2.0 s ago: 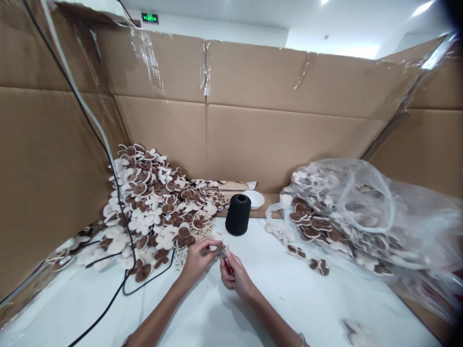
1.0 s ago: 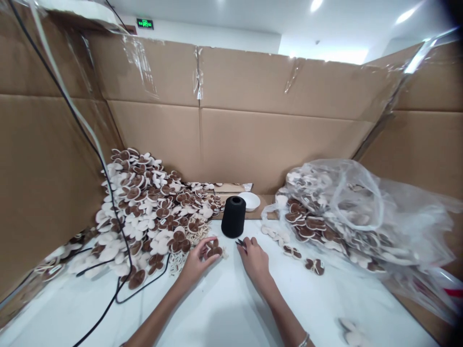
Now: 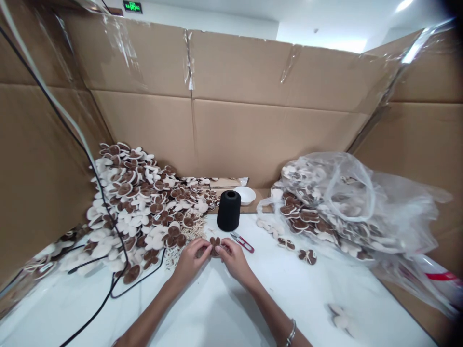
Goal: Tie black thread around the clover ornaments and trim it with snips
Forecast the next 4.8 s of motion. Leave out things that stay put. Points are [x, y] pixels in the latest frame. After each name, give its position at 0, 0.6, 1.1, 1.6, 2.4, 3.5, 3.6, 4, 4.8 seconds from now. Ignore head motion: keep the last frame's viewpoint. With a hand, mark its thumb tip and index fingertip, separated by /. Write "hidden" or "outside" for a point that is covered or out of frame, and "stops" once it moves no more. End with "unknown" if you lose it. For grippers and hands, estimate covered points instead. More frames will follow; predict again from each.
brown and white clover ornament: [215, 246] [214, 247] [213, 249] [214, 248] [213, 252] [215, 251] [216, 252] [217, 255] [220, 248]
right hand: [217, 246]/[218, 251] [215, 247]/[218, 252] [213, 249]/[218, 253] [216, 247]/[215, 249] [218, 246]/[216, 249] [217, 246]/[218, 246] [218, 245]/[219, 245] [218, 245]/[214, 256] [223, 239]/[222, 246]

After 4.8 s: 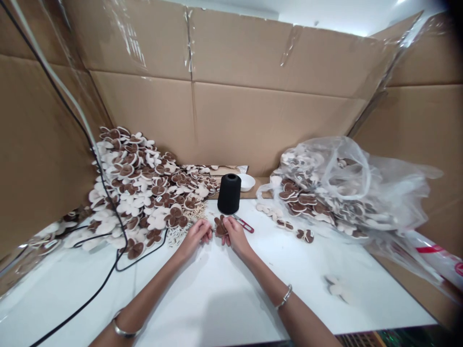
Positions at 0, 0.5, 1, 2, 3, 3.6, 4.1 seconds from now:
brown and white clover ornament: [221, 227] [216, 233] [216, 236] [220, 227] [222, 225] [219, 240] [217, 239]
left hand: [211, 223]/[210, 231] [215, 231]/[214, 235] [216, 233]/[214, 239] [213, 226]/[214, 229] [205, 225]/[207, 220] [216, 231]/[212, 237] [215, 227]/[210, 236]
right hand: [224, 218]/[223, 226] [219, 224]/[218, 232] [218, 224]/[218, 231] [225, 218]/[223, 226] [228, 216]/[226, 224] [220, 226]/[220, 234] [219, 228]/[216, 238]

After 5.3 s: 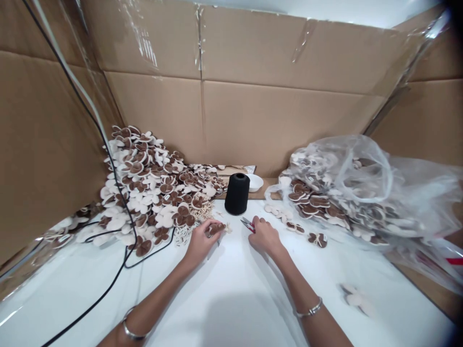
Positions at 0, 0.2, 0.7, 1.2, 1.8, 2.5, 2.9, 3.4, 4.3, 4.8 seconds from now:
red thread snips: [249, 226] [249, 228] [231, 229] stops
right hand: [256, 235]/[253, 226] [256, 234]/[253, 229] [228, 229]/[234, 235] stops

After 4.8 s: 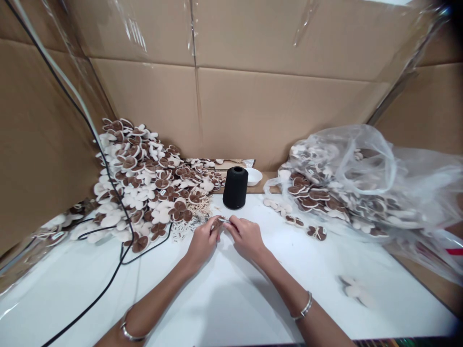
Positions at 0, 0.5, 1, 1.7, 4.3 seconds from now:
red thread snips: [231, 224] [241, 212] [234, 225] hidden [260, 216]
left hand: [218, 227]/[222, 218] [224, 224]/[222, 218] [228, 224]/[230, 218] [231, 234]/[225, 225] [244, 274]/[248, 248]
right hand: [227, 223]/[230, 229] [239, 210]/[239, 216] [229, 216]/[232, 227] unknown

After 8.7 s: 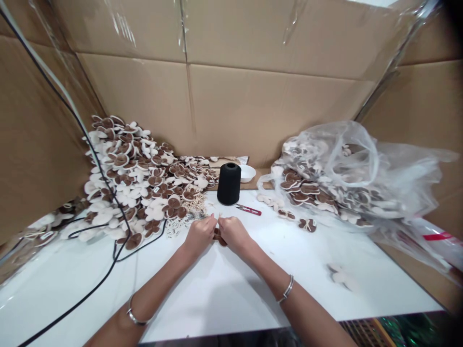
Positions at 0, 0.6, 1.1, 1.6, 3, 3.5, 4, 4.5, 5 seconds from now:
left hand: [212, 220]/[213, 230] [215, 218]/[213, 199] [221, 224]/[215, 198] [214, 232]/[218, 232] stops
right hand: [220, 229]/[220, 233] [220, 218]/[222, 198] [214, 221]/[224, 194] [224, 227]/[221, 228] [227, 232]/[219, 232] [228, 231]/[218, 231] stops

